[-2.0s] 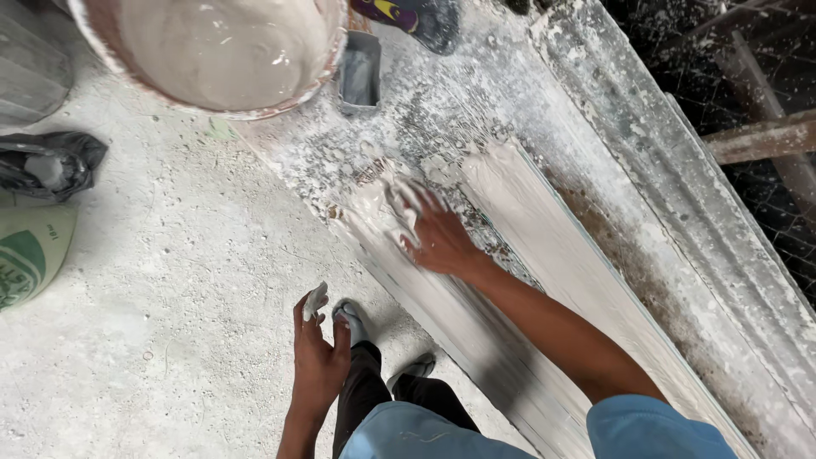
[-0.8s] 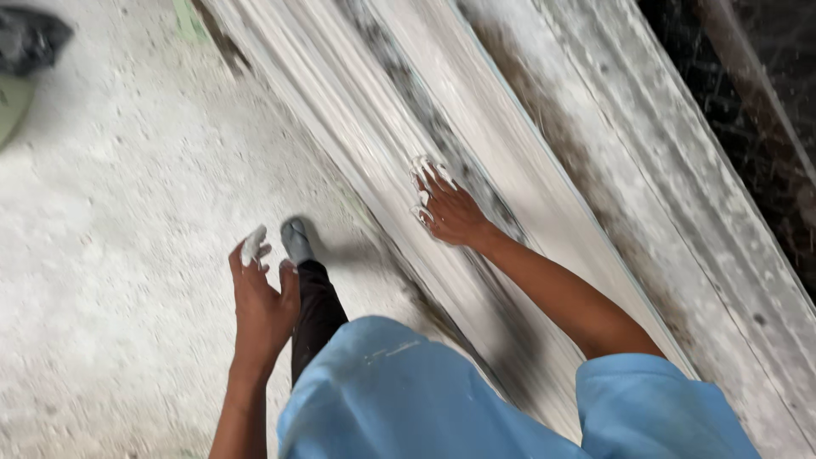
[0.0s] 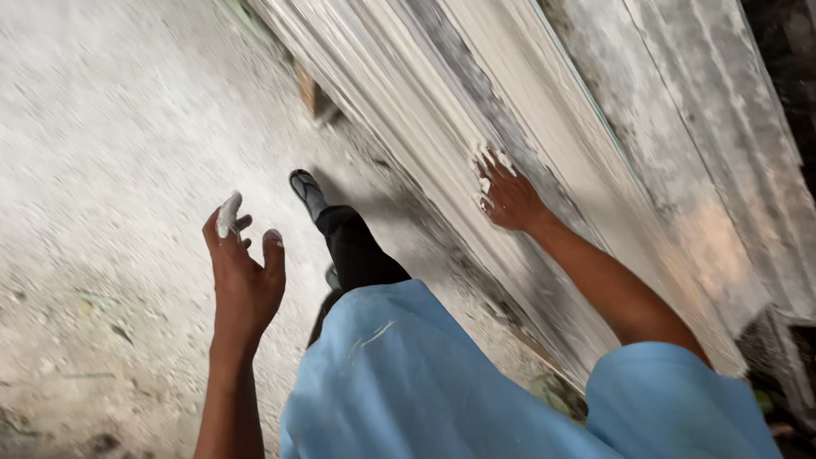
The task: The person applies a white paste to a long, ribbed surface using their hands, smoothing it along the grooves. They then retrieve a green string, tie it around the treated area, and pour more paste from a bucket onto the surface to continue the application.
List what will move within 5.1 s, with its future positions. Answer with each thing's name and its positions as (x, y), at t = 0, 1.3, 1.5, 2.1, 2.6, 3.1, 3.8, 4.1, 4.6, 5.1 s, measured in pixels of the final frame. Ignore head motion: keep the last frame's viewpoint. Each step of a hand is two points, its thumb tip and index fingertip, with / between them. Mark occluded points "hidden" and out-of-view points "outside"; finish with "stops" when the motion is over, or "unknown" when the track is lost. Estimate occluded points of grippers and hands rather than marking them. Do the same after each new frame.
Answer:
left hand: (272, 237)/(236, 199) (583, 429)/(596, 409) (574, 424)/(573, 397) (460, 378)/(438, 361) (253, 235)/(220, 213) (50, 28)/outside outside outside outside outside
right hand: (483, 199)/(480, 165) (660, 386)/(668, 380) (630, 395)/(642, 390) (512, 293)/(530, 255) (355, 126)/(366, 80) outside outside outside outside outside

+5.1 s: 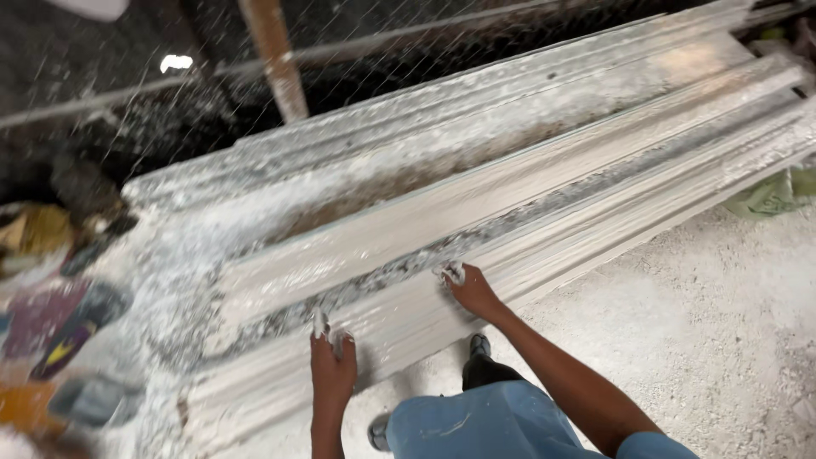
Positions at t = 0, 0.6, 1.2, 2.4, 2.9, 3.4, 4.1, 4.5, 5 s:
green string loop: hidden hidden hidden (517, 95) (424, 274) (324, 366) (245, 343) (244, 340) (253, 275)
green string loop: hidden hidden hidden (512, 98) (417, 275) (320, 366) (248, 347) (249, 346) (228, 374)
left hand: (346, 337)/(326, 325) (483, 204)/(461, 194) (495, 183)/(478, 163) (514, 175)/(494, 165) (420, 289)/(404, 280) (318, 393)/(318, 390) (231, 391)/(240, 390) (228, 378)/(230, 379) (211, 389)/(213, 390)
right hand: (445, 275)/(453, 264) (551, 79)/(572, 70) outside (536, 110)/(529, 112) (436, 266)/(431, 263) (349, 353)/(342, 347) (255, 321)/(257, 310) (258, 305)/(267, 289) (260, 276)/(257, 269)

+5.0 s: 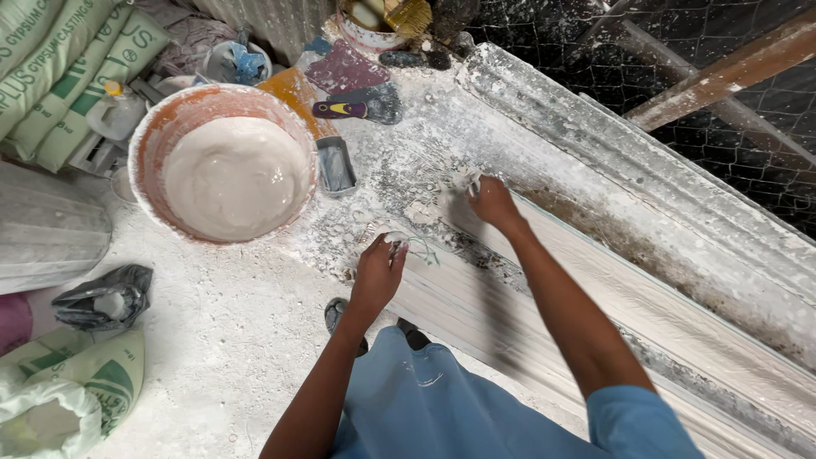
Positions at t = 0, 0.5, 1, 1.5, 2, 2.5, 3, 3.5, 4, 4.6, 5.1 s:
green string loop: (469, 189) (458, 190) (444, 192) stops
green string loop: (422, 250) (388, 255) (376, 269) (381, 263) (365, 281) (355, 277) (357, 276) (346, 273) (341, 265) (350, 272) hidden
green string loop: hidden hidden hidden (380, 256) (382, 235) (382, 225) (373, 225) stops
left hand: (404, 247)/(401, 247) (364, 246)/(366, 243) (362, 248)/(357, 253) (358, 257)/(362, 247) (349, 269)/(352, 265) (336, 272)/(336, 271) (356, 262)/(351, 269) (341, 268)/(336, 269) (330, 256)/(324, 258) (335, 266)/(349, 258) (352, 286)/(353, 274)
right hand: (470, 194)/(471, 186) (428, 183)/(427, 174) (403, 263)/(409, 246) (392, 262)/(390, 256) (389, 238)/(391, 233) (394, 235)/(394, 224) (367, 281)/(370, 267) (351, 286)/(360, 270) (351, 267)/(361, 261) (377, 293)/(381, 283) (389, 304)/(390, 299)

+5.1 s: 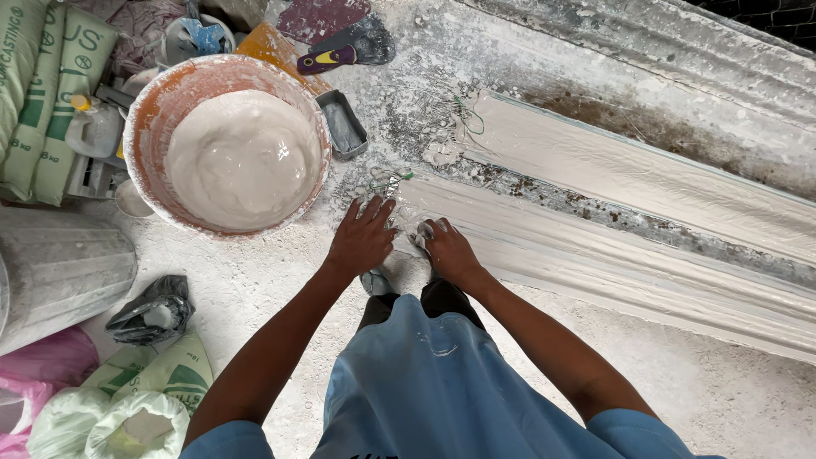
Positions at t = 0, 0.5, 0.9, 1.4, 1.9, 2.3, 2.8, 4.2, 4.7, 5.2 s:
green string loop: (396, 177) (396, 177) (396, 177) (396, 177) (372, 173) (377, 150) (383, 179) (399, 183) hidden hidden
left hand: (392, 242)/(389, 231) (393, 250)/(389, 236) (395, 251)/(393, 232) (402, 243)/(394, 225) (362, 189)/(358, 185) (364, 157)/(364, 151) (379, 180)/(371, 183) (389, 188)/(385, 186) (396, 195)/(407, 188) (413, 193)/(407, 189)
right hand: (431, 251)/(430, 246) (429, 250)/(433, 239) (432, 250)/(436, 248) (426, 245)/(435, 243) (389, 191)/(395, 182) (395, 164)/(389, 148) (387, 198)/(396, 181) (416, 201)/(423, 190) (435, 209)/(439, 206) (451, 216)/(453, 209)

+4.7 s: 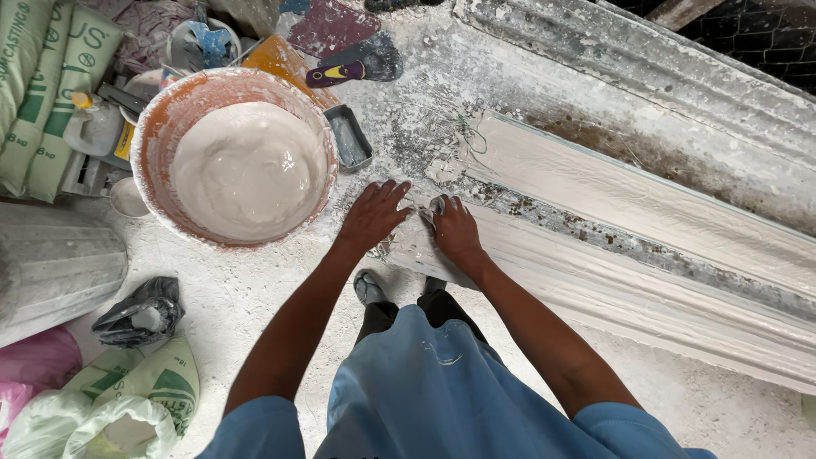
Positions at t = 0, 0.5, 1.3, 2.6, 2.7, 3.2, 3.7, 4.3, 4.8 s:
green string loop: (472, 135) (472, 135) (514, 119) (489, 99) (487, 105) (481, 104) (493, 96) (499, 110) (519, 104)
left hand: (395, 211)/(407, 205) (412, 210)/(407, 205) (471, 132)/(464, 116) (472, 128)/(464, 130) (469, 135)/(461, 136) (460, 136)/(451, 144) (461, 127)/(449, 116) (465, 144)/(457, 135) (485, 151)/(482, 147)
right hand: (434, 225)/(438, 223) (449, 233)/(451, 226) (538, 194)/(534, 183) (468, 157)/(476, 143) (468, 159)/(473, 141) (470, 162)/(468, 144) (478, 142)/(478, 125) (498, 153)/(513, 148) (501, 150)/(508, 143)

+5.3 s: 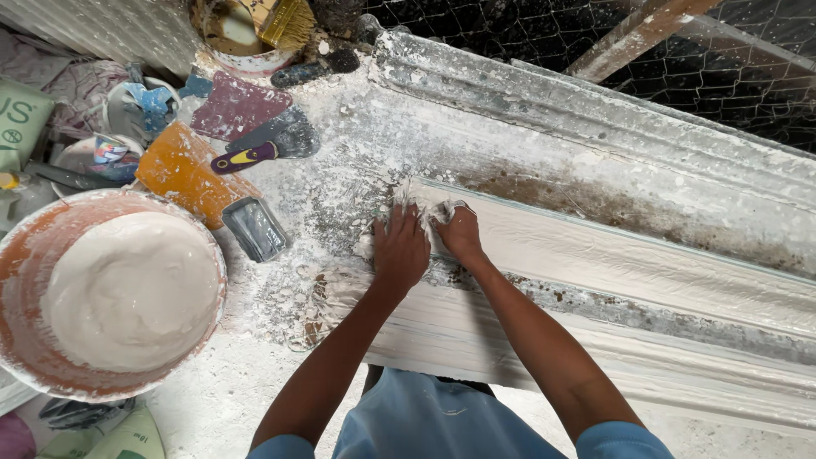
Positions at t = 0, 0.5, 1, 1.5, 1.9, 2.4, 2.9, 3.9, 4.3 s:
green string loop: (426, 217) (440, 230) hidden hidden hidden hidden hidden hidden hidden
left hand: (424, 237)/(414, 223) (428, 242)/(413, 227) (457, 243)/(436, 221) (435, 239)/(415, 219) (395, 228)/(393, 224) (394, 243)/(388, 244) (396, 248)/(392, 244) (375, 237)/(372, 235) (353, 253)/(347, 247)
right hand: (433, 222)/(450, 217) (462, 233)/(476, 228) (539, 240)/(548, 239) (572, 238)/(583, 244) (406, 230)/(417, 200) (450, 224)/(467, 203) (468, 258)/(474, 220) (407, 248)/(398, 215) (411, 181)/(414, 181)

